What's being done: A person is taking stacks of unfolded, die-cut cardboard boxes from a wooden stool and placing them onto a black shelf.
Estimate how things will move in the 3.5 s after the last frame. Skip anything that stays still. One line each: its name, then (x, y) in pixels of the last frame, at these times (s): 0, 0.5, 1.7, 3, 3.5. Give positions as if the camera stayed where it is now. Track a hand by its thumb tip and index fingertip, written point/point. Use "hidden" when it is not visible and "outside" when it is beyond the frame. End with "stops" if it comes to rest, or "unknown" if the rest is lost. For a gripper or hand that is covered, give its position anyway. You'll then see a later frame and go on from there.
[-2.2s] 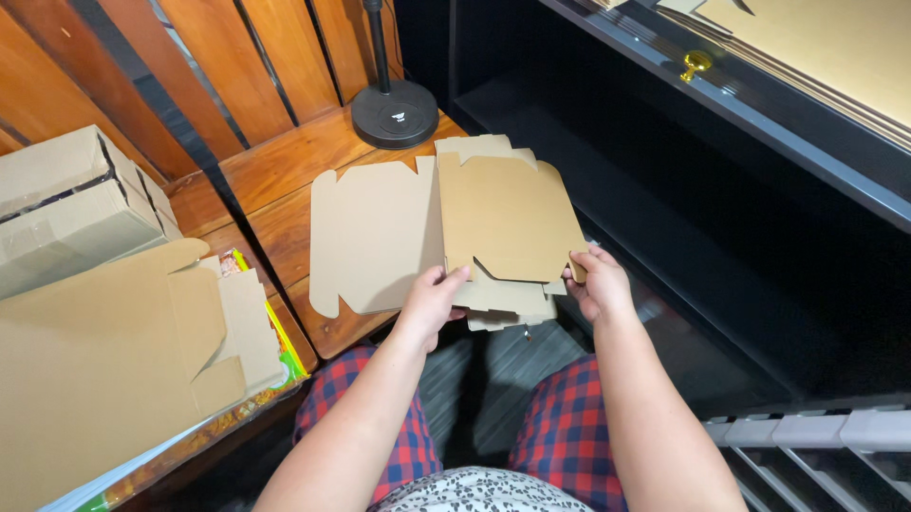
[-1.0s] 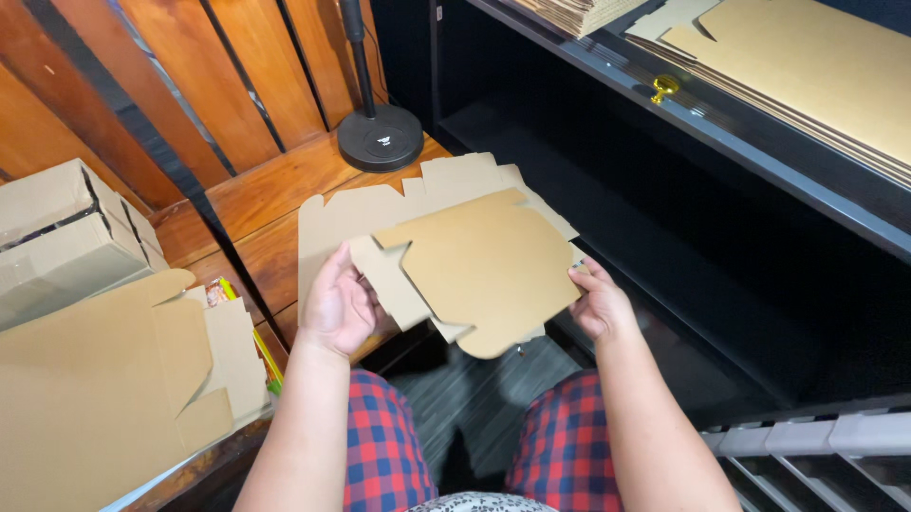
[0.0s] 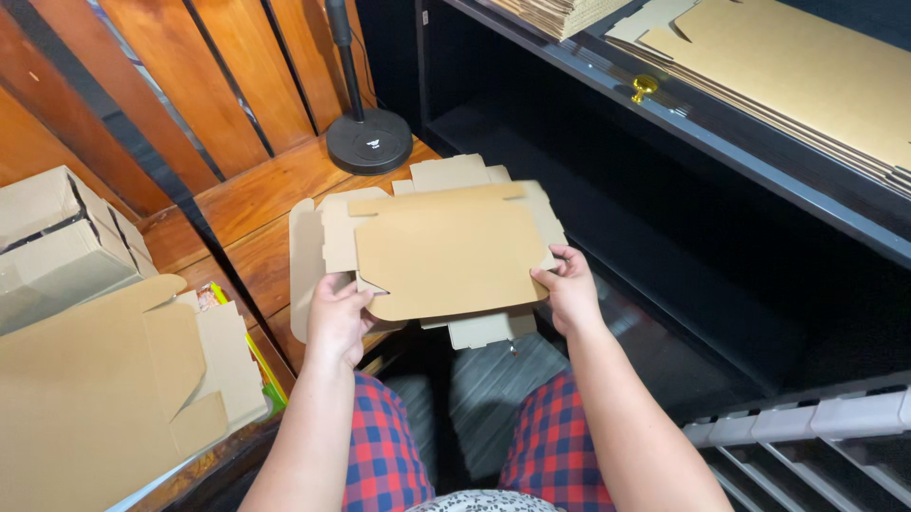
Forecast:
folded brown die-cut cardboard box blank: (444, 253) (419, 201) outside outside outside
left hand: (374, 290)/(342, 269) (293, 243)/(272, 226) (727, 33)/outside (697, 64)/(698, 39) (693, 61)/(695, 43)
right hand: (533, 269)/(552, 249) (541, 238)/(545, 219) outside outside (904, 175)/outside

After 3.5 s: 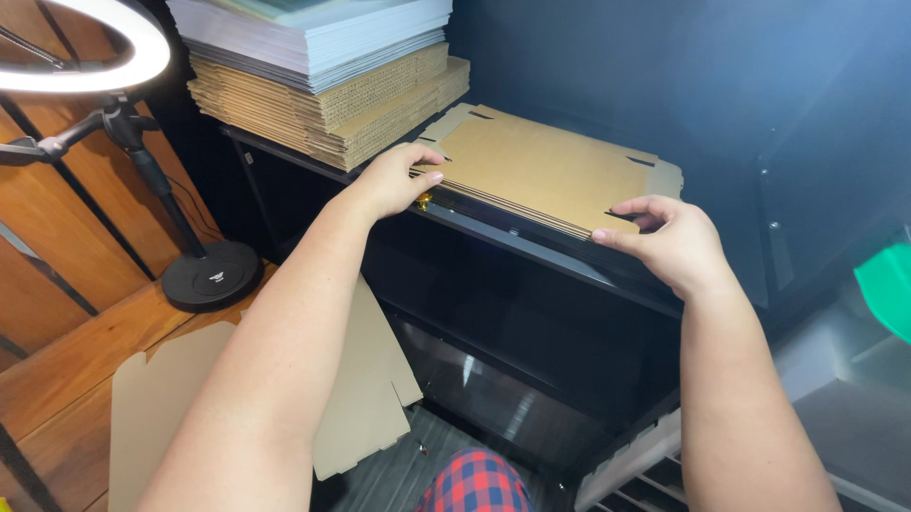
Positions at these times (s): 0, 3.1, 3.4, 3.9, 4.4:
folded brown die-cut cardboard box blank: (548, 166) (256, 258) stops
pale die-cut cardboard box blank: (349, 387) (349, 387) (282, 376) stops
right hand: (593, 238)/(622, 213) (363, 394)/(363, 388) (400, 371)/(400, 364) (393, 383)/(411, 364) (388, 386)/(407, 364)

